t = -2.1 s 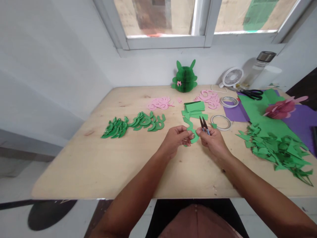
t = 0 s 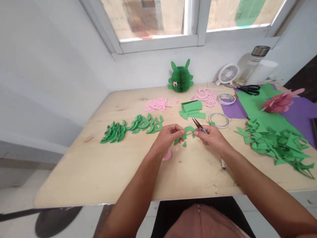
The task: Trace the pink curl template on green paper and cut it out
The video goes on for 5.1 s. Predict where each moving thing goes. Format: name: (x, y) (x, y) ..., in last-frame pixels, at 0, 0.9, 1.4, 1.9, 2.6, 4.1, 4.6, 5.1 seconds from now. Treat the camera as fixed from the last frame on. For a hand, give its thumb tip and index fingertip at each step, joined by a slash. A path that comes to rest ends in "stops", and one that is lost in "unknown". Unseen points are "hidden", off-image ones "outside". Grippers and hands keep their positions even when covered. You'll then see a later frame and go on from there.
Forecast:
green paper curl cutout: (186, 132) (184, 134) (177, 131) stops
small thread snips: (200, 128) (199, 126) (193, 132) stops
left hand: (187, 132)/(184, 135) (186, 131)/(183, 134) (180, 126)/(176, 129) (181, 127)/(178, 130) stops
right hand: (193, 133)/(195, 134) (194, 129)/(196, 134) (192, 131)/(190, 142) stops

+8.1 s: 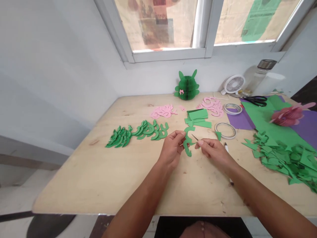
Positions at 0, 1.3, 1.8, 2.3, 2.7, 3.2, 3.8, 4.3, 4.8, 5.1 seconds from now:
green paper curl cutout: (187, 141) (195, 144) (192, 141) (192, 141) (193, 141) (192, 142) stops
small thread snips: (198, 140) (209, 136) (199, 138) (198, 140) (198, 141) stops
left hand: (187, 133)/(184, 137) (193, 137)/(190, 139) (189, 133)/(187, 136) (191, 134)/(189, 136) (192, 135)/(190, 137) (191, 134)/(190, 137) (190, 136)/(189, 138) stops
right hand: (197, 141)/(196, 150) (210, 132)/(202, 139) (201, 138)/(198, 148) (199, 140)/(201, 152) (199, 140)/(198, 152) (198, 142)/(194, 148) (196, 143)/(192, 149) (196, 143)/(191, 148) (196, 144)/(193, 153) (196, 144)/(193, 152)

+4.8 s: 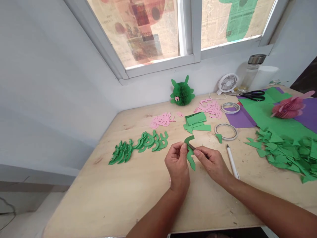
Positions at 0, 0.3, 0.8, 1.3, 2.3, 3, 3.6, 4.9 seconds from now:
right hand: (194, 151)/(193, 160) (194, 151)/(193, 159) (195, 151)/(193, 160) (195, 151)/(192, 159) (195, 152)/(192, 159) (195, 152)/(192, 160) (195, 152)/(192, 159) (199, 147)/(199, 158)

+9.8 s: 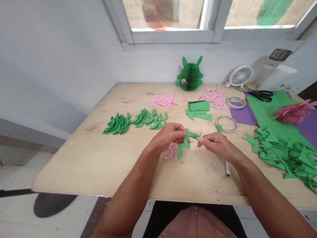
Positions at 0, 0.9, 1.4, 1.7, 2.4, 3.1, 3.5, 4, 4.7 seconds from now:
green paper curl cutout: (186, 142) (186, 142) (185, 142) (186, 138) (195, 144) (195, 143) (196, 144) (199, 141) (196, 142)
small thread snips: (197, 139) (197, 140) (197, 140) (198, 137) (208, 132) (209, 132) (208, 132) (213, 129) (212, 129)
left hand: (189, 136)/(186, 137) (188, 136)/(186, 137) (188, 136)/(185, 136) (188, 131)/(185, 132) (197, 134)/(195, 134) (198, 137)/(198, 140) (199, 138)/(197, 141) (199, 138)/(197, 140) (202, 139)/(197, 141)
right hand: (198, 139)/(199, 151) (198, 139)/(199, 150) (197, 140)/(199, 150) (199, 137)/(199, 147) (201, 134)/(202, 140) (201, 133)/(209, 141) (201, 134)/(205, 141) (205, 131)/(206, 135) (203, 132)/(205, 137)

